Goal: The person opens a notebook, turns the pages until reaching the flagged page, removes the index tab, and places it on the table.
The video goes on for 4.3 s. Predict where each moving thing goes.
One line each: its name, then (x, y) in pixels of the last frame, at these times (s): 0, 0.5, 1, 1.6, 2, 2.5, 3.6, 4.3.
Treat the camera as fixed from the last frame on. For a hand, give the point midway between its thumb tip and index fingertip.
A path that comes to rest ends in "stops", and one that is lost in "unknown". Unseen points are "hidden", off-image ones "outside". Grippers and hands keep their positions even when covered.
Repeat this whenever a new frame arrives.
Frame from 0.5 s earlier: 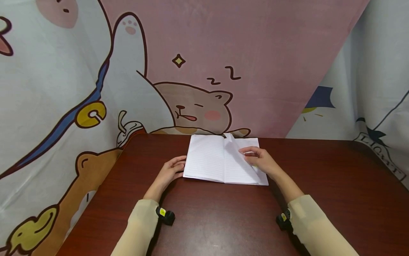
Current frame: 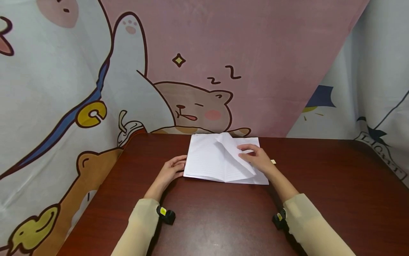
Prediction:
left hand: (190, 160) (190, 160) (190, 160) (190, 160) (190, 160) (190, 161) (193, 153) (210, 153)
right hand: (243, 152) (235, 145) (227, 145) (220, 150) (219, 153) (221, 151) (251, 143) (275, 143)

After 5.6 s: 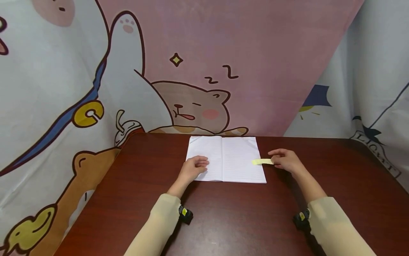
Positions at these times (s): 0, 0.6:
yellow index tab: (263, 161) (273, 160)
right hand: (275, 157) (286, 155)

